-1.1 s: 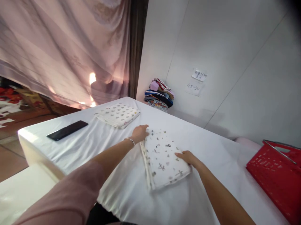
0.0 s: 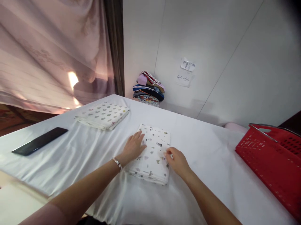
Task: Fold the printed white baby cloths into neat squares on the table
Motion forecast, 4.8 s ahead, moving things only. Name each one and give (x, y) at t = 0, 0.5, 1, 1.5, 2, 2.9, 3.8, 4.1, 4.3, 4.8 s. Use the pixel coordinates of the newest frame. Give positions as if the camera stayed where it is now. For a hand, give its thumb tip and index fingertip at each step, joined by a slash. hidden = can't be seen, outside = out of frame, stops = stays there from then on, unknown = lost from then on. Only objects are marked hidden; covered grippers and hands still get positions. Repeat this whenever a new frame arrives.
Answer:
white cloth with small mixed prints: (152, 152) (148, 153) (148, 152) (148, 152) (148, 152) (148, 152) (147, 156) stops
left hand: (143, 145)/(143, 135) (138, 147)/(140, 141) (126, 158)/(123, 157) (125, 161)/(121, 161) (123, 158)/(120, 165) (121, 160)/(122, 161) (120, 163)/(122, 164) stops
right hand: (165, 155)/(165, 154) (150, 167)/(151, 155) (151, 166)/(152, 155) unknown

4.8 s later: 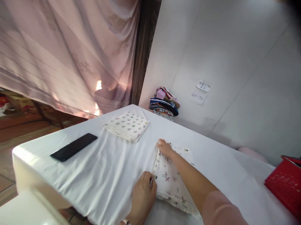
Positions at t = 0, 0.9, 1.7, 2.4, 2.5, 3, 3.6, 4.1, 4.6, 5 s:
white cloth with small mixed prints: (174, 177) (175, 170) (182, 172) (185, 175) (185, 174) (184, 173) (171, 168) (176, 173) (182, 176) (179, 173)
left hand: (151, 181)/(153, 183) (150, 179)/(152, 170) (164, 190)/(164, 178) (166, 183)/(164, 172) (167, 170)/(164, 162) (166, 150)/(163, 140) (145, 155)/(143, 148) (151, 173)/(147, 161) (168, 193)/(170, 182) (178, 200)/(180, 194)
right hand: (157, 145)/(158, 140) (190, 178)/(191, 168) (200, 186)/(198, 172) (175, 211)/(171, 193) (175, 211)/(171, 194) (174, 212)/(169, 195) (187, 215)/(176, 202) (206, 214)/(194, 202) (207, 218)/(199, 202) (201, 204)/(195, 200)

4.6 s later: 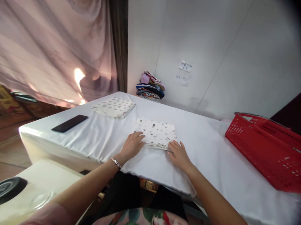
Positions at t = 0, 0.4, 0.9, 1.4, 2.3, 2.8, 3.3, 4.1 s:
left hand: (143, 142)/(145, 137) (151, 145)/(153, 143) stops
right hand: (171, 152)/(167, 146) (168, 147)/(165, 146) (168, 149)/(165, 148) (169, 148)/(166, 146) (173, 150)/(167, 149) (160, 137)/(156, 135) (153, 136)/(153, 131) (163, 129)/(166, 125)

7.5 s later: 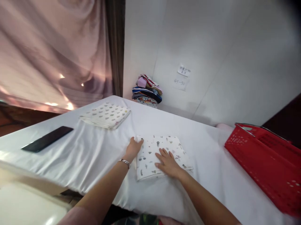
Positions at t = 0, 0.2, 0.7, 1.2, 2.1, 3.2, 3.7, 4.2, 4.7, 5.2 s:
left hand: (142, 140)/(134, 137) (142, 136)/(137, 131) (144, 140)/(141, 132) (150, 147)/(148, 140) (141, 146)/(134, 140) (136, 151)/(132, 140) (136, 134)/(134, 137) (144, 142)/(136, 137) (147, 146)/(135, 143) (147, 153)/(139, 148)
right hand: (157, 162)/(156, 153) (166, 144)/(167, 137) (166, 144)/(168, 138) (167, 143)/(170, 137) (177, 151)/(181, 147) (170, 144)/(172, 137) (176, 155)/(179, 154) (173, 151)/(175, 151) (175, 157)/(177, 157) (175, 156)/(177, 157)

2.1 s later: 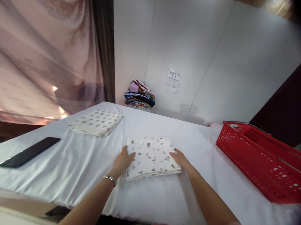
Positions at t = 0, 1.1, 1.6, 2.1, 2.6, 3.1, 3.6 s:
white cloth with small mixed prints: (150, 157) (152, 159) (154, 161) (156, 161) (156, 162) (155, 162) (158, 161)
left hand: (133, 152)/(126, 146) (129, 157)/(124, 146) (128, 140)/(127, 143) (137, 146)/(128, 142) (139, 150)/(127, 148) (140, 157)/(132, 153) unknown
right hand: (171, 153)/(174, 149) (163, 147)/(165, 140) (170, 157)/(173, 156) (167, 154)/(169, 153) (168, 159)/(171, 159) (168, 158)/(170, 160) (175, 158)/(175, 156)

